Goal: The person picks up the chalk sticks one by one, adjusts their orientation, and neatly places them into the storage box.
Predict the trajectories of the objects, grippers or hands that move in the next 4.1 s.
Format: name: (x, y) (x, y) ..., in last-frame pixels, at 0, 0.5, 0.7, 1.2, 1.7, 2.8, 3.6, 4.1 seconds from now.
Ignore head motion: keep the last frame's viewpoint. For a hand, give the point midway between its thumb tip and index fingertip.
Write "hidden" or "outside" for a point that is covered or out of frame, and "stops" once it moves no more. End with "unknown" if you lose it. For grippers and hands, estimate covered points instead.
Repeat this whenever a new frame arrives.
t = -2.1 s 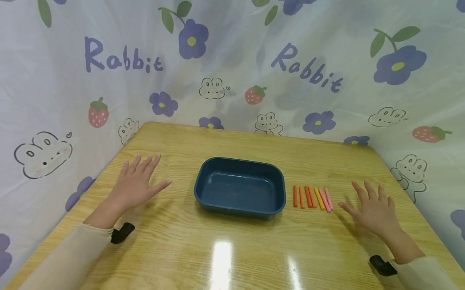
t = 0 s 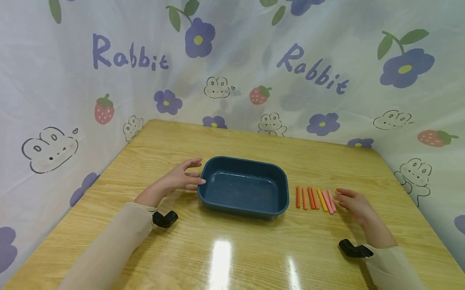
light pink chalk stick: (332, 201) (332, 201) (332, 201) (334, 193) (329, 188) (310, 171) (293, 161) (283, 157)
right hand: (331, 193) (326, 199) (326, 199) (329, 193) (325, 187) (305, 170) (286, 161) (277, 155)

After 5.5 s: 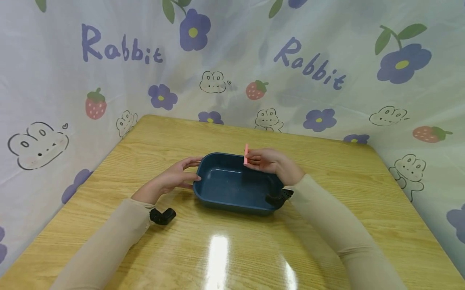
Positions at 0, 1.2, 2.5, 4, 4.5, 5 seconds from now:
light pink chalk stick: (246, 155) (220, 168) (223, 180) stops
right hand: (238, 153) (214, 170) (216, 175) (230, 168) (261, 172) (287, 179)

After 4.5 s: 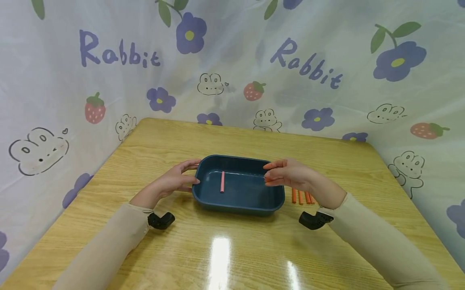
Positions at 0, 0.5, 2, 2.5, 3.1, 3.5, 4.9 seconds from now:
pink chalk stick: hidden (324, 199) (324, 199) (323, 197) (322, 197) (320, 188) (294, 166)
right hand: (259, 172) (285, 178) (323, 193) (316, 195) (314, 194) (312, 186) (290, 164)

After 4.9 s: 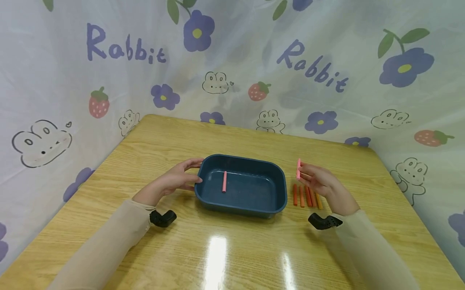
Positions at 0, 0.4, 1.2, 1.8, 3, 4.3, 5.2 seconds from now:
pink chalk stick: (299, 168) (288, 162) (271, 157) (256, 160) (233, 174) (228, 181) (228, 181)
right hand: (293, 166) (283, 160) (265, 154) (249, 157) (225, 174) (222, 177) (244, 161)

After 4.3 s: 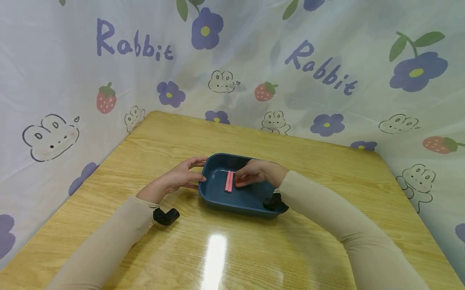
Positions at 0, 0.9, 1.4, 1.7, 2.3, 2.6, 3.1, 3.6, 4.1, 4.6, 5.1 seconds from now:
yellow chalk stick: (324, 204) (324, 204) (324, 204) (324, 204) (324, 204) (324, 204) (324, 204) (324, 201) (325, 201) (321, 191) (314, 182)
right hand: (227, 177) (249, 162) (272, 169) (286, 175) (309, 186) (320, 193) (323, 197) (316, 200) (317, 197) (315, 188) (305, 178)

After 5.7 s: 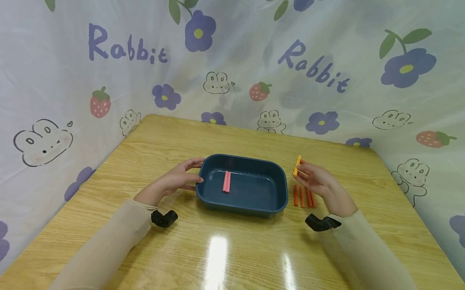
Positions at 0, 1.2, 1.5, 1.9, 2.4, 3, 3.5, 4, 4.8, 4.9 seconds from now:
yellow chalk stick: (297, 166) (259, 156) (251, 157) (243, 162) (238, 172) (234, 179) stops
right hand: (292, 164) (253, 153) (244, 155) (234, 162) (231, 173) (226, 181) (225, 180) (227, 173) (246, 164) (252, 164)

